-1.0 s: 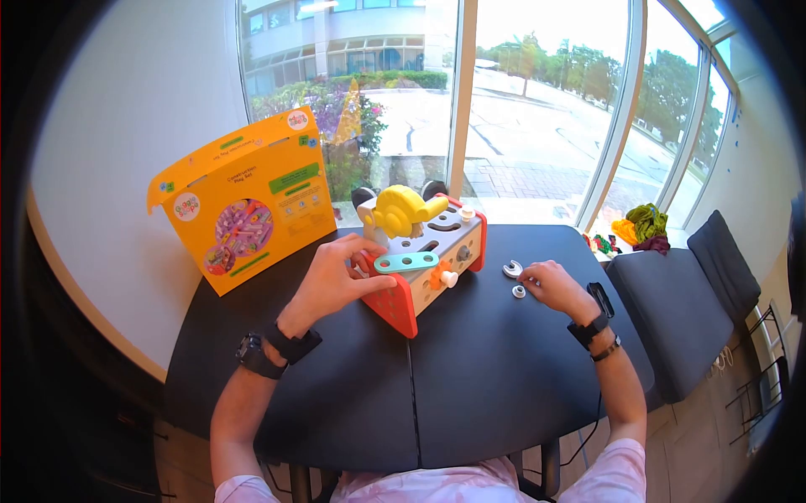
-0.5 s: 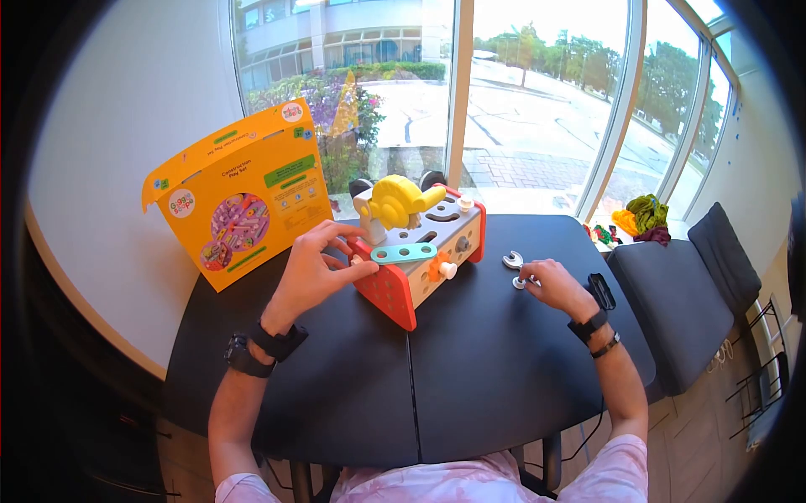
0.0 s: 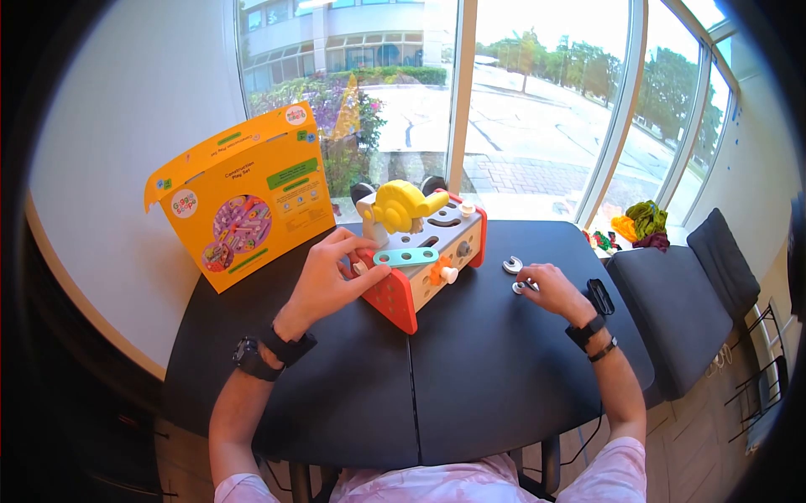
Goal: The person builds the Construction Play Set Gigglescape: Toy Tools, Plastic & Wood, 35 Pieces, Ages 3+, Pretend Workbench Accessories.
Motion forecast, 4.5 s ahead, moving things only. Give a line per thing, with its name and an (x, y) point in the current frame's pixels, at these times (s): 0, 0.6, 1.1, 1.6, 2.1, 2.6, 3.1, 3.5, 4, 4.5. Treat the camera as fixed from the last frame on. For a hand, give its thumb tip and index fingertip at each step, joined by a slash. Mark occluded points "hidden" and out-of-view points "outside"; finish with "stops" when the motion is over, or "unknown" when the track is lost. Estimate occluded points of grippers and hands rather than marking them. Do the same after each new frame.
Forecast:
white toy wrench: (520, 272) (520, 272) (520, 272) (520, 272) (520, 272) (520, 272) (520, 272) (514, 271) (532, 303) (480, 294)
small white toy nut: (518, 288) (518, 288) (518, 288) (518, 288) (520, 287) (473, 299) (427, 311) stops
left hand: (383, 272)/(377, 250) (391, 276)/(379, 252) (393, 286)/(375, 255) (381, 280)/(364, 247) (366, 274)/(348, 244) (365, 274)/(345, 247) (358, 275)/(342, 246) (353, 275)/(336, 246) (351, 273)/(336, 251) (348, 274)/(335, 255)
right hand: (522, 287)/(522, 282) (496, 282)/(495, 275) (506, 280)/(504, 275) (532, 286)/(526, 285) (528, 291)/(524, 287) (488, 315)/(477, 302) (449, 331)/(434, 311) (515, 276)/(503, 262) (531, 285)/(526, 278) (505, 298)/(502, 294)

